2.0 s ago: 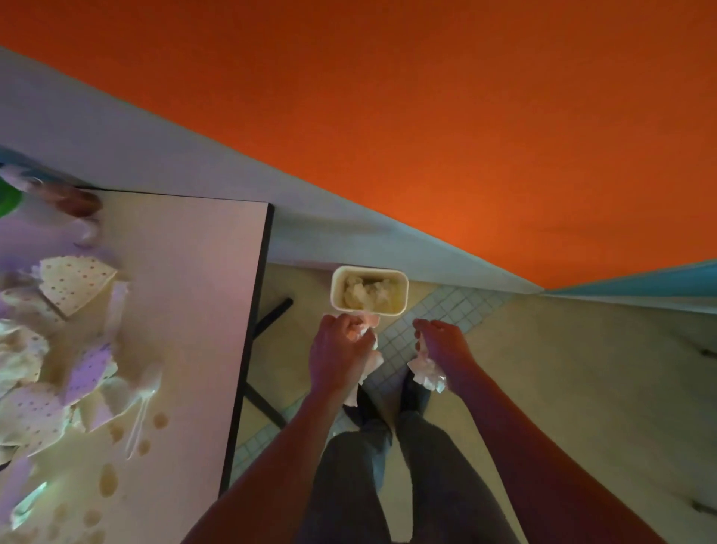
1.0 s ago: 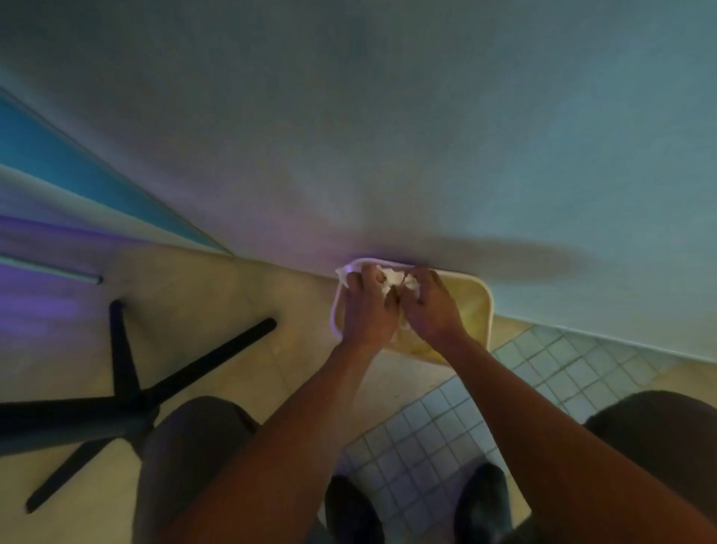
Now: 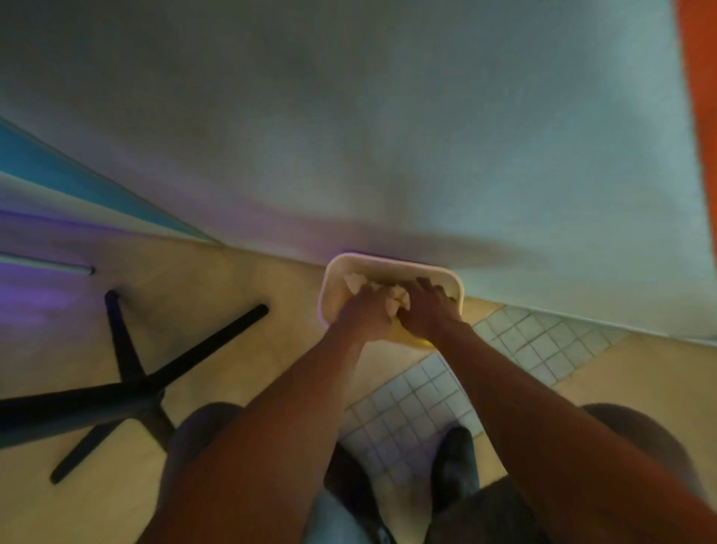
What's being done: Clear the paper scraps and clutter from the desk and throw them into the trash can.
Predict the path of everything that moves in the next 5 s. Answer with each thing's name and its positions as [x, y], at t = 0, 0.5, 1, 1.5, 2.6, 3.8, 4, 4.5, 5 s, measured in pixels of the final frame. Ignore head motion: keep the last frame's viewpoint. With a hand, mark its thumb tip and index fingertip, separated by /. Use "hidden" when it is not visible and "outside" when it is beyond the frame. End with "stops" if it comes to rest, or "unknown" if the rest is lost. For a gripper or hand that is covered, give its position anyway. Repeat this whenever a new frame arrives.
crumpled white tissue wad: [364, 288] [340, 291] [340, 291] hidden hidden hidden hidden hidden hidden
left hand: [383, 313]/[388, 293] [354, 406]/[367, 319] unknown
right hand: [401, 311]/[402, 283] [429, 343]/[416, 311] unknown

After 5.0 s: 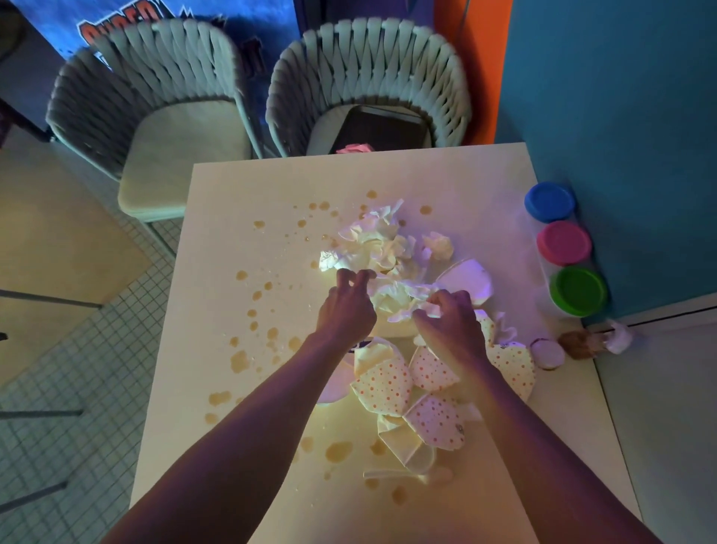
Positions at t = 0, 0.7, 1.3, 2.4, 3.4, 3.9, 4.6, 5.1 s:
bunch of small white tissue scraps: [353, 292] [365, 300] [343, 302] [373, 303] [427, 295] [425, 303] [366, 325] [325, 282]
bunch of crumpled white tissues: [426, 308] [419, 305] [437, 304] [465, 343] [458, 368] [517, 336] [503, 319] [504, 310]
flattened polka-dot paper cup: [512, 368] [512, 368] [512, 368] [512, 368] [512, 368] [510, 373] [521, 379] [500, 398]
left hand: [363, 296]/[371, 274] [377, 308]/[366, 294] [324, 312]/[335, 311] [379, 306]/[375, 297] [441, 304]/[439, 291] [434, 310]/[431, 302] [372, 328]/[370, 319] [332, 293]/[337, 258]
right hand: [418, 312]/[425, 300] [420, 322]/[423, 289] [432, 320]/[428, 312] [467, 333]/[457, 316] [457, 371]/[459, 355] [515, 333]/[519, 330] [489, 320]/[512, 312] [500, 308]/[510, 302]

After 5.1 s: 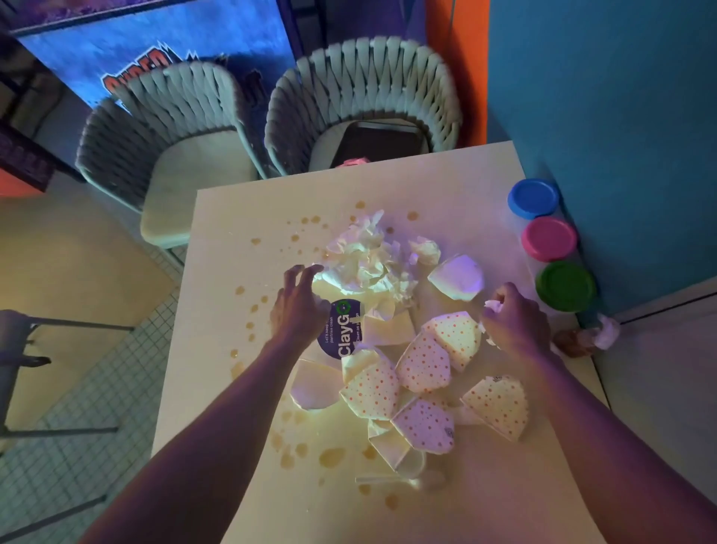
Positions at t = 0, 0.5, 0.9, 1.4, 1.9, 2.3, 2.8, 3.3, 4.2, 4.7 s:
bunch of small white tissue scraps: [313, 294] [310, 302] [308, 309] [306, 317] [324, 328] [326, 332] [339, 334] [363, 301] [397, 253] [410, 283]
bunch of crumpled white tissues: [493, 311] [454, 283] [391, 288] [383, 315] [397, 288] [391, 285] [406, 286] [422, 312] [486, 327] [494, 339]
left hand: [319, 304]/[322, 270] [332, 299]/[337, 266] [307, 312]/[306, 285] [302, 317]/[308, 322] [322, 338]/[325, 340] [328, 341]/[328, 343] [344, 343]/[342, 344] [351, 327]/[363, 301] [417, 263]/[428, 247] [413, 283]/[414, 284]
right hand: [487, 309]/[497, 302] [450, 291]/[446, 266] [389, 298]/[378, 276] [366, 306]/[382, 320] [392, 305]/[393, 283] [400, 294]/[395, 275] [411, 299]/[412, 286] [421, 308]/[418, 295] [480, 321]/[487, 315] [474, 313]/[491, 312]

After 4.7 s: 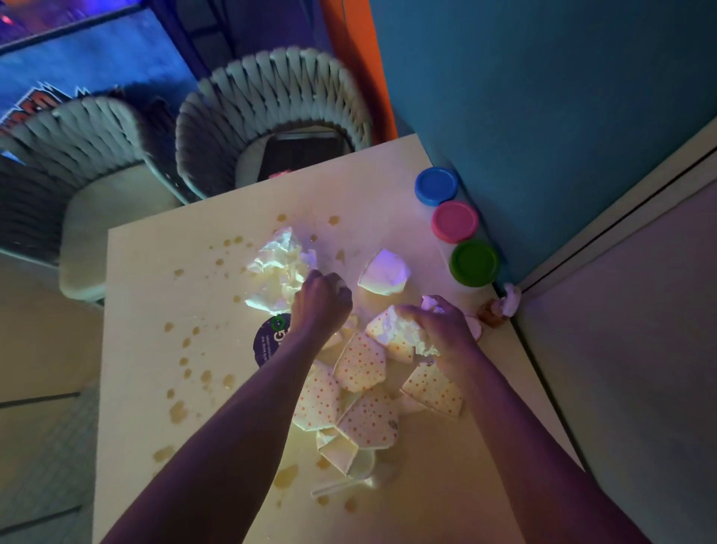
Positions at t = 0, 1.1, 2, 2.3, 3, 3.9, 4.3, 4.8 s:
bunch of small white tissue scraps: [337, 290] [344, 402] [347, 325] [374, 382] outside outside outside [495, 517]
bunch of crumpled white tissues: [419, 329] outside [429, 531] [436, 538] outside outside outside outside
left hand: [339, 289]/[342, 290] [352, 409]/[352, 394] [345, 323]/[358, 320] [347, 325]/[351, 317] outside outside outside [517, 509]/[512, 497]
right hand: [396, 308]/[413, 303] [431, 485]/[436, 532] [437, 483]/[444, 479] [430, 515]/[446, 498] outside outside outside outside/[523, 538]

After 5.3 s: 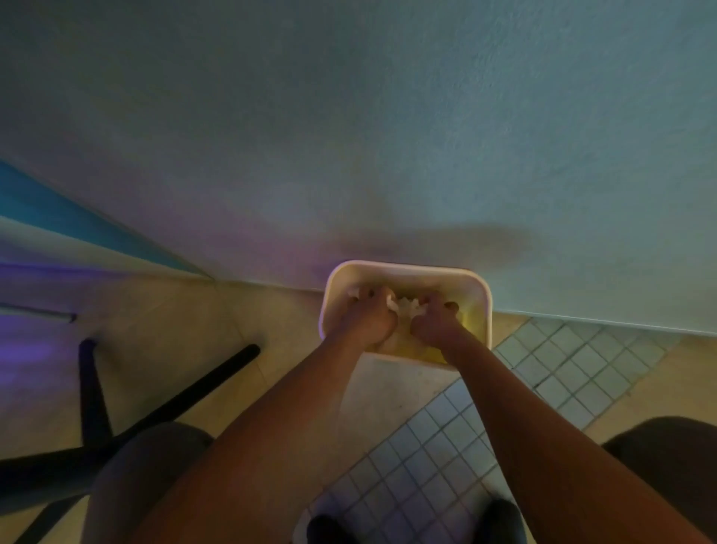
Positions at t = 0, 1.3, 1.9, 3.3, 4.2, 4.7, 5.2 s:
bunch of small white tissue scraps: [389, 303] [372, 314] [372, 314] [372, 314] [372, 314] hidden hidden
bunch of crumpled white tissues: [416, 308] [417, 325] [417, 325] [417, 325] [417, 325] hidden hidden
left hand: [391, 309]/[386, 302] [381, 392]/[381, 325] unknown
right hand: [407, 317]/[425, 305] [441, 382]/[431, 323] unknown

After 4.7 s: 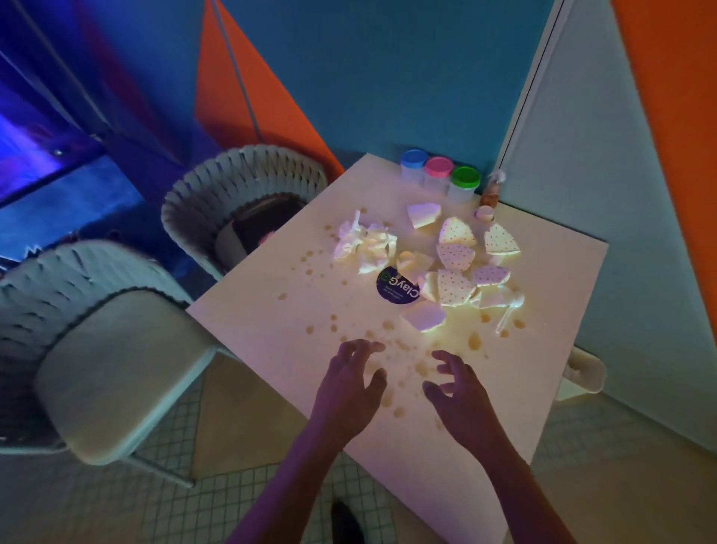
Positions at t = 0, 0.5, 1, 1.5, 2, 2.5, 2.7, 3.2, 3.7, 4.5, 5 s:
crumpled white paper napkin: [351, 240] [351, 240] [351, 240] [356, 234] [352, 262] [339, 240] [341, 244] [358, 261] [371, 270] [399, 299] [390, 303]
large crumpled white napkin: [376, 249] [376, 249] [376, 249] [376, 248] [376, 260] [372, 266] [375, 259] [411, 270] [414, 297] [445, 307] [464, 343]
left hand: [382, 371]/[380, 344] [356, 317]/[359, 295] [358, 268]/[362, 248] [348, 242]/[359, 214] [348, 243]/[358, 228] [332, 220]/[338, 214] [333, 222]/[346, 215] [354, 238]/[362, 233] [388, 253]/[379, 254] [426, 284]/[427, 285] [406, 286]/[416, 287]
right hand: [425, 384]/[432, 353] [395, 335]/[405, 310] [398, 276]/[408, 256] [375, 241]/[389, 226] [361, 243]/[378, 221] [362, 241]/[377, 233] [372, 228]/[382, 229] [414, 248]/[413, 238] [410, 259]/[419, 265] [427, 275]/[436, 276] [462, 326]/[464, 316]

